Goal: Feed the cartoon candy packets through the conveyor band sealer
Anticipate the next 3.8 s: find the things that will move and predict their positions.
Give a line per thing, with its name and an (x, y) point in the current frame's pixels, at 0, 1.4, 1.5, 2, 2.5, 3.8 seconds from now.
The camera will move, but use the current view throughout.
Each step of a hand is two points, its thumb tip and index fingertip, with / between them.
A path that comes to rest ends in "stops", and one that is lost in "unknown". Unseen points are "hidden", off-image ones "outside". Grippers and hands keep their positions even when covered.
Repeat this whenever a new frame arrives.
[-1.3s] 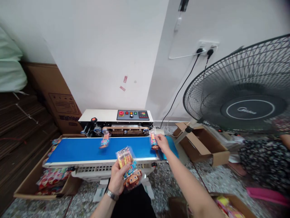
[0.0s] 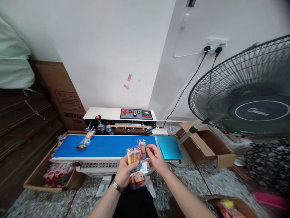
first bunch of cartoon candy packets: (135, 167) (126, 171) (126, 170) (130, 164) (133, 167) (130, 168)
cartoon candy packet: (144, 155) (149, 150) (157, 146) (142, 141) (115, 141) hidden
left hand: (139, 162)/(138, 154) (129, 164)/(128, 158) (128, 164)/(128, 159) (132, 160)/(130, 153) (137, 164)/(133, 155) (132, 160)/(130, 156)
right hand: (148, 149)/(146, 148) (150, 144)/(150, 143) (157, 139)/(158, 139) (144, 143)/(143, 140) (139, 157)/(135, 151) (156, 135)/(156, 137)

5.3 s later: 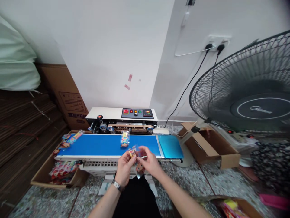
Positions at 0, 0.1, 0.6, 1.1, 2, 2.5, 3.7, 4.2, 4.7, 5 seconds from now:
cartoon candy packet: (137, 160) (137, 163) (138, 171) (138, 165) (158, 138) (139, 139) hidden hidden hidden hidden
left hand: (135, 156)/(135, 152) (137, 157)/(136, 153) (140, 161)/(141, 157) (138, 157)/(137, 153) (128, 170)/(127, 166) (131, 174)/(130, 169) unknown
right hand: (138, 157)/(137, 148) (139, 157)/(136, 146) (138, 158)/(132, 154) (139, 158)/(138, 155) (158, 134)/(158, 134) (160, 145)/(159, 139) outside outside outside outside

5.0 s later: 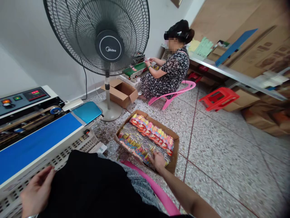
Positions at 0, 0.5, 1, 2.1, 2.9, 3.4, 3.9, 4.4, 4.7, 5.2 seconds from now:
second bunch of cartoon candy packets: hidden hidden (153, 158) (150, 154) (53, 165) (33, 162) (24, 168) (24, 166) (31, 162) (22, 163)
cartoon candy packet: hidden hidden hidden hidden hidden (43, 153) (71, 118) (31, 131) stops
left hand: (55, 169)/(51, 167) (56, 169)/(54, 168) (54, 170)/(52, 168) (57, 167)/(54, 166) (48, 164)/(48, 153) (26, 164)/(17, 160) (16, 170)/(7, 165) (18, 167)/(11, 161) (22, 163)/(14, 157) (18, 162)/(11, 159)
right hand: (150, 157)/(153, 158) (145, 150)/(147, 151) (144, 150)/(147, 147) (150, 147)/(150, 140) (50, 142)/(49, 129) (41, 140)/(47, 142) (70, 109)/(72, 111) (38, 133)/(39, 132) (32, 140)/(36, 142) (31, 149)/(37, 145)

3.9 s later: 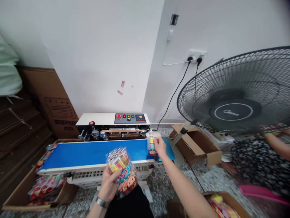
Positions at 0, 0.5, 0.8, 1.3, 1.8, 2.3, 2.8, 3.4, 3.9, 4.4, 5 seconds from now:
cartoon candy packet: (151, 145) (133, 142) (133, 142) (133, 142) (133, 142) hidden hidden hidden hidden hidden hidden
cartoon candy packet: hidden hidden hidden (133, 163) (130, 151) (128, 142) (128, 142) (128, 142) hidden hidden hidden
cartoon candy packet: hidden hidden hidden hidden hidden hidden (136, 153) (147, 143) (121, 142) (121, 142) hidden
cartoon candy packet: hidden hidden hidden hidden hidden hidden hidden hidden hidden (151, 143) (124, 143)
left hand: (121, 169)/(117, 158) (123, 167)/(120, 158) (126, 167)/(123, 156) (125, 164)/(121, 156) (120, 166)/(117, 156) (124, 166)/(120, 156) (123, 166)/(119, 158) (121, 168)/(117, 157) (125, 166)/(121, 157) (123, 168)/(118, 159) (124, 168)/(121, 158)
right hand: (155, 139)/(154, 140) (136, 147)/(135, 145) (134, 152)/(133, 154) (131, 159)/(134, 157) unknown

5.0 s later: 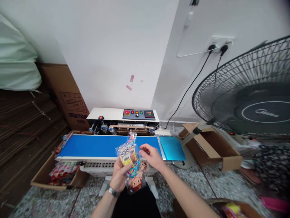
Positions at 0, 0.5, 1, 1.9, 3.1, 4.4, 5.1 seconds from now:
second bunch of cartoon candy packets: (131, 167) (131, 168) (132, 169) (130, 169) (138, 168) (137, 169) (138, 166)
cartoon candy packet: hidden (154, 146) (148, 141) (148, 141) hidden hidden hidden
cartoon candy packet: hidden hidden hidden (158, 143) (108, 138) hidden hidden
left hand: (132, 164)/(129, 153) (133, 164)/(129, 155) (133, 165)/(130, 156) (133, 166)/(130, 159) (138, 165)/(136, 156) (137, 164)/(135, 155) (137, 161)/(136, 154)
right hand: (141, 150)/(140, 150) (160, 139)/(158, 140) (155, 135)/(154, 134) (161, 140)/(159, 141) (141, 152)/(139, 153) (146, 141)/(144, 135) (142, 152)/(141, 150)

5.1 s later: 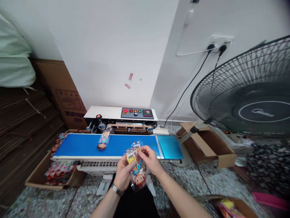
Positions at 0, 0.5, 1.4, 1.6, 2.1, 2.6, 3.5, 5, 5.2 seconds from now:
cartoon candy packet: hidden (141, 157) (158, 142) (156, 140) (129, 141) (129, 141) hidden hidden hidden
cartoon candy packet: hidden hidden hidden hidden (145, 149) (150, 137) (100, 138) hidden hidden
cartoon candy packet: hidden hidden hidden hidden hidden hidden hidden (154, 147) (158, 140)
left hand: (135, 160)/(134, 153) (137, 158)/(134, 151) (133, 158)/(129, 154) (133, 158)/(129, 154) (134, 157)/(130, 152) (133, 157)/(130, 152) (136, 158)/(134, 153) (130, 153)/(130, 148) (130, 157)/(131, 152)
right hand: (140, 151)/(139, 149) (142, 147)/(142, 146) (160, 135)/(160, 136) (157, 134)/(157, 134) (148, 144)/(147, 145) (153, 136)/(153, 133) (138, 154)/(136, 143) (152, 144)/(152, 142) (157, 137)/(158, 135)

